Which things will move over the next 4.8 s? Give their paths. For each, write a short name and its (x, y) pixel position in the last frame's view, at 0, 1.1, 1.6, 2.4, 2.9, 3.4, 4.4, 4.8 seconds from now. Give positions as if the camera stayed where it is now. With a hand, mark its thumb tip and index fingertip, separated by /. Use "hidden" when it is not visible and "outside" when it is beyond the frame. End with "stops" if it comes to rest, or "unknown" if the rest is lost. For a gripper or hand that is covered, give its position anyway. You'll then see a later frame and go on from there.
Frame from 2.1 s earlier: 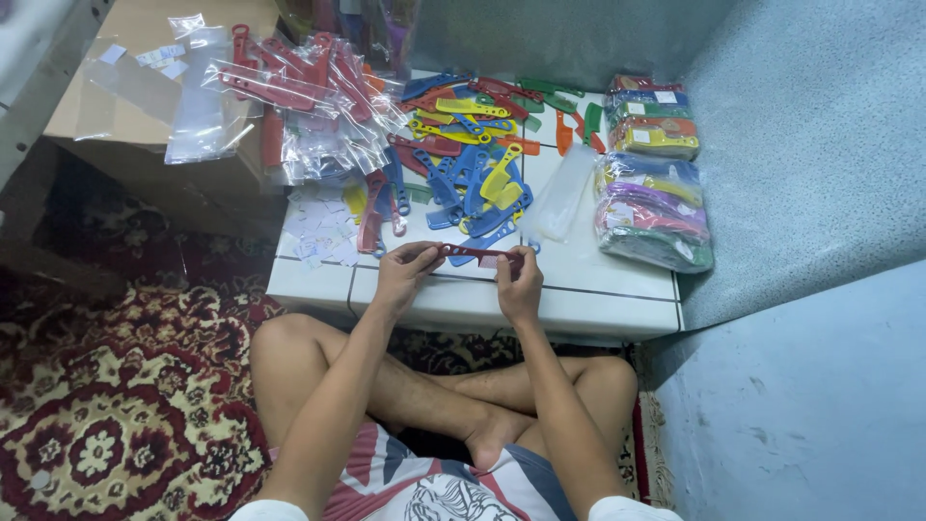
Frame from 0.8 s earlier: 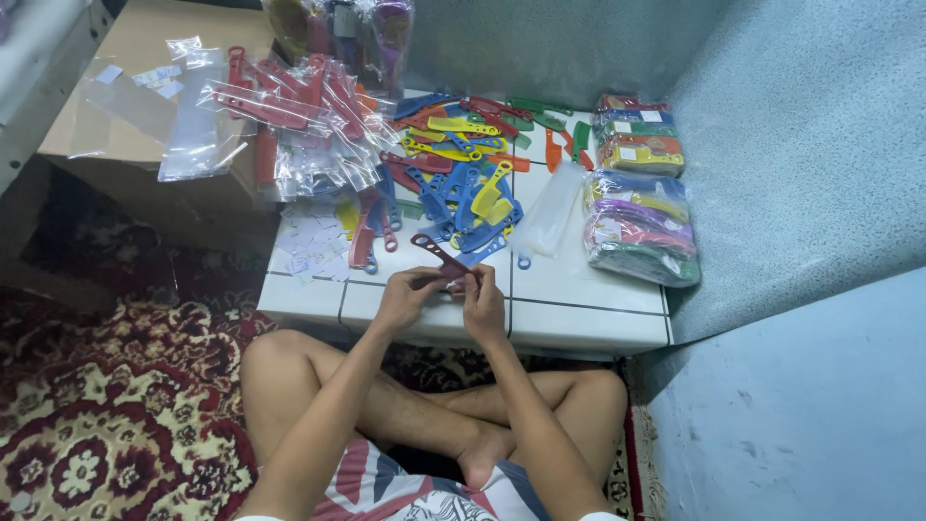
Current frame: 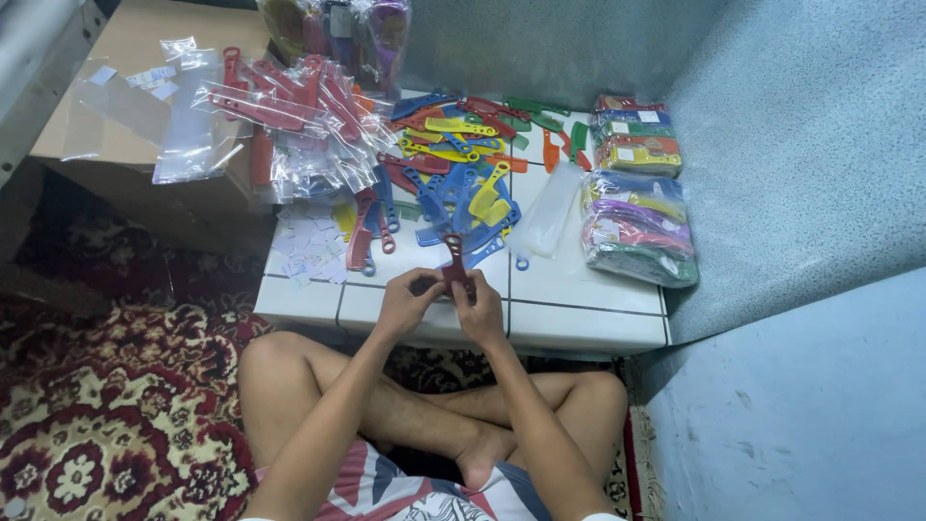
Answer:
dark red comb: (456, 265) (460, 262) (457, 254) (461, 256) (460, 262) (469, 257) (482, 214) (332, 98)
clear plastic sleeve: (441, 260) (469, 235) (464, 233) (467, 244) (463, 259) (469, 257) (482, 214) (333, 84)
left hand: (449, 284)/(445, 277) (454, 298)/(447, 268) (452, 298)/(444, 261) (451, 295)/(447, 265) (437, 284)/(436, 250) (438, 279)/(435, 261) (453, 299)/(448, 280) (432, 292)/(435, 279)
right hand: (456, 280)/(458, 283) (457, 277)/(456, 298) (452, 280)/(455, 296) (458, 276)/(460, 276) (445, 284)/(450, 286) (464, 275)/(461, 275) (471, 238)/(475, 228) (336, 84)/(370, 66)

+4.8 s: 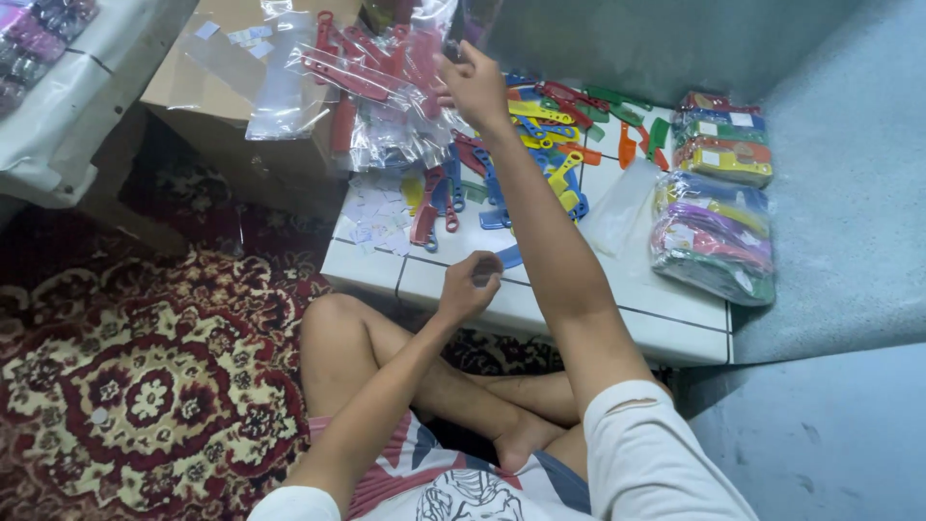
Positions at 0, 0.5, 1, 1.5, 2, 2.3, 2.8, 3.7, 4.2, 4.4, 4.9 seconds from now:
dark red comb: (498, 146) (498, 146) (498, 146) (498, 146) (498, 146) (498, 146) (509, 145) (512, 248) (526, 263) (523, 271) (526, 273)
clear plastic sleeve: hidden hidden (611, 219) (557, 243) (496, 253) (481, 246) (476, 240) hidden hidden hidden hidden
left hand: (495, 276)/(499, 264) (497, 272)/(504, 266) (496, 272)/(502, 269) (508, 261)/(506, 261) (494, 259)/(492, 246) (492, 257)/(487, 243) (493, 256)/(486, 242) (519, 274)/(504, 255) (487, 253)/(472, 218) (486, 258)/(464, 215) (467, 238)/(479, 221)
right hand: (434, 55)/(465, 39) (583, 233)/(602, 203) (603, 248)/(599, 241) (565, 242)/(559, 241) (510, 250)/(507, 237) (523, 185)/(519, 167) (528, 145)/(519, 144) (519, 264)/(520, 263) (547, 272)/(551, 282) (545, 270)/(546, 278) (542, 267)/(544, 275)

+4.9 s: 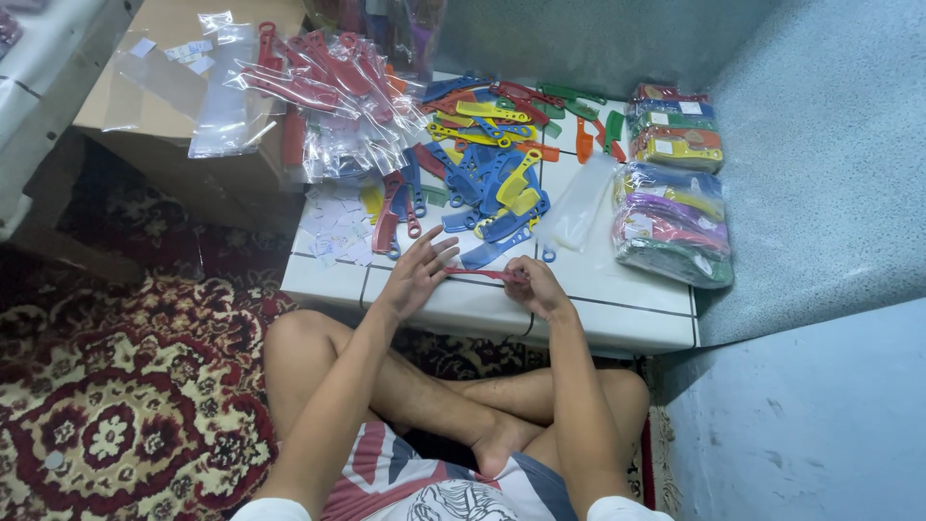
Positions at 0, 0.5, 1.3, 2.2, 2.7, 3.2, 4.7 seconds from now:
dark red comb: (489, 274) (491, 254) (511, 233) (515, 233) (515, 249) (501, 257) (449, 250)
left hand: (428, 243)/(440, 226) (443, 261)/(444, 240) (436, 264)/(432, 259) (438, 252)/(432, 243) (447, 241)/(448, 235) (442, 242)/(449, 238) (463, 252)/(460, 252)
right hand: (506, 266)/(509, 274) (518, 258)/(519, 268) (514, 260)/(520, 241) (529, 257)/(531, 245) (536, 260)/(535, 255) (526, 261)/(527, 262) (479, 254)/(488, 242)

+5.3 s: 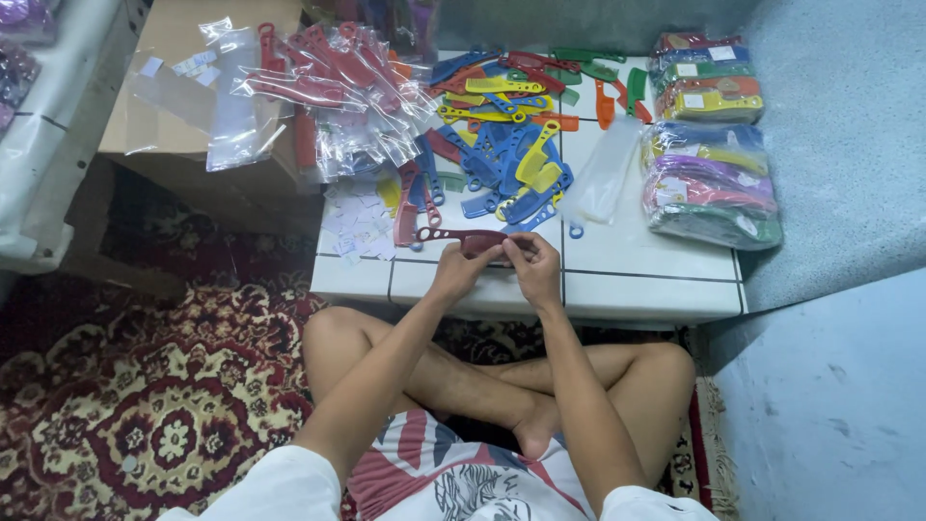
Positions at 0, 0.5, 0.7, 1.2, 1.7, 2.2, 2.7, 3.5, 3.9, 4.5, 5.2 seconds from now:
dark red comb: (469, 239) (477, 224) (472, 226) (466, 224) (469, 228) (464, 228) (458, 223) (467, 223) (497, 198) (360, 71) hidden
clear plastic sleeve: (489, 253) (492, 243) (490, 244) (488, 242) (492, 242) (486, 245) (479, 242) (472, 232) (493, 194) (367, 78) hidden
left hand: (510, 243)/(496, 257) (478, 236)/(481, 226) (480, 235)/(479, 226) (484, 232)/(480, 223) (485, 234)/(479, 223) (488, 237)/(480, 225) (486, 238)/(481, 233) (500, 256)/(490, 239) (490, 252)/(487, 238) stops
right hand: (503, 242)/(507, 237) (506, 237)/(511, 231) (504, 237)/(514, 227) (500, 237)/(511, 231) (500, 241)/(507, 235) (494, 251)/(499, 241) (487, 257)/(489, 236) (498, 248)/(502, 239) (519, 235)/(525, 219) (407, 109)/(420, 92) (580, 217)/(582, 206)

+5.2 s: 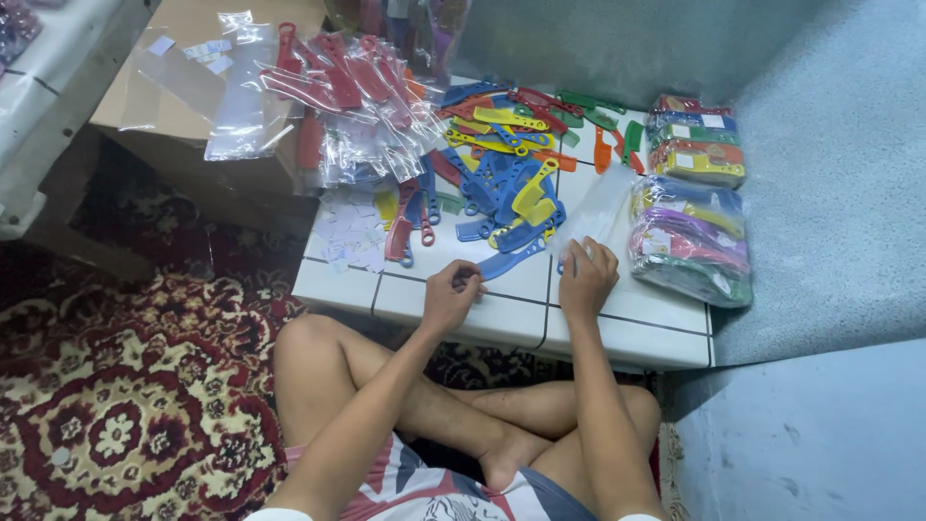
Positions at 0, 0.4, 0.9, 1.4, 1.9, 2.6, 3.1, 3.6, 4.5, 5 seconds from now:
red comb: (447, 169) (447, 169) (447, 169) (447, 169) (447, 169) (454, 158) (509, 179) (519, 257) (496, 267) (511, 279)
clear plastic sleeve: (590, 224) (579, 237) (487, 274) (478, 270) (457, 260) (459, 255) (457, 265) (457, 262) (468, 267) (466, 265)
left hand: (477, 277)/(480, 273) (480, 278)/(482, 273) (491, 273)/(489, 273) (482, 272)/(480, 269) (463, 265)/(463, 249) (461, 260)/(463, 247) (464, 265)/(458, 257) (464, 264)/(458, 260) (471, 275)/(467, 268) (466, 268)/(469, 254)
right hand: (568, 256)/(572, 246) (575, 253)/(573, 244) (488, 281)/(481, 280) (506, 281)/(499, 259) (468, 203)/(457, 191) (467, 178)/(471, 179) (521, 203)/(519, 199) (537, 267)/(533, 267) (493, 261)/(504, 245) (511, 262)/(509, 255)

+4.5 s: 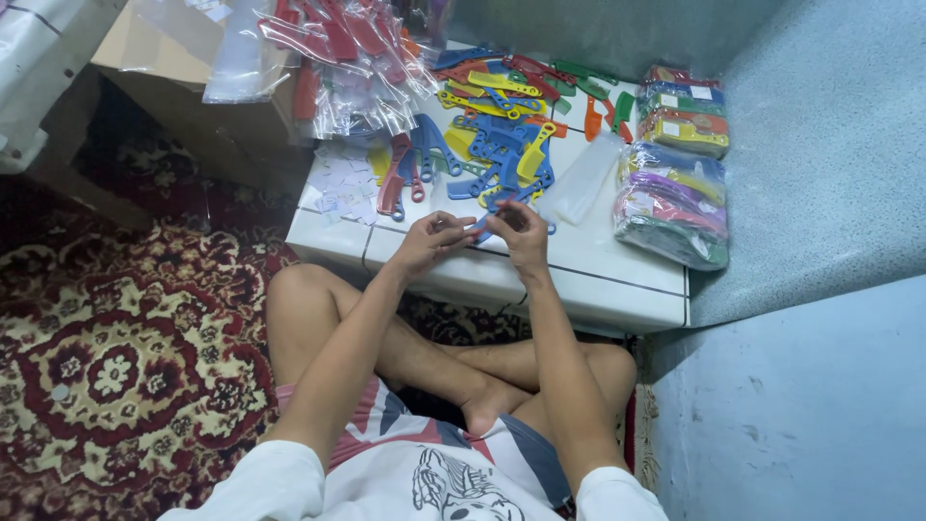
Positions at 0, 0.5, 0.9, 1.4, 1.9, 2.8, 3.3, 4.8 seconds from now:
red comb: (488, 221) (503, 236) (499, 231) (492, 230) (494, 222) (484, 230) (476, 229) (468, 223)
clear plastic sleeve: (462, 223) (459, 222) (458, 222) (458, 214) (444, 203) (444, 214) (456, 232) (472, 240)
left hand: (464, 231)/(460, 225) (459, 223)/(463, 212) (459, 223)/(461, 214) (460, 228)/(461, 220) (458, 228)/(454, 228) (445, 212)/(445, 221) (465, 222)/(458, 222) (477, 228)/(472, 236)
right hand: (485, 217)/(496, 203) (503, 220)/(502, 215) (489, 233)/(499, 211) (494, 233)/(495, 219) (503, 228)/(507, 221) (496, 235)/(501, 225) (484, 236)/(488, 229) (490, 235)/(488, 231)

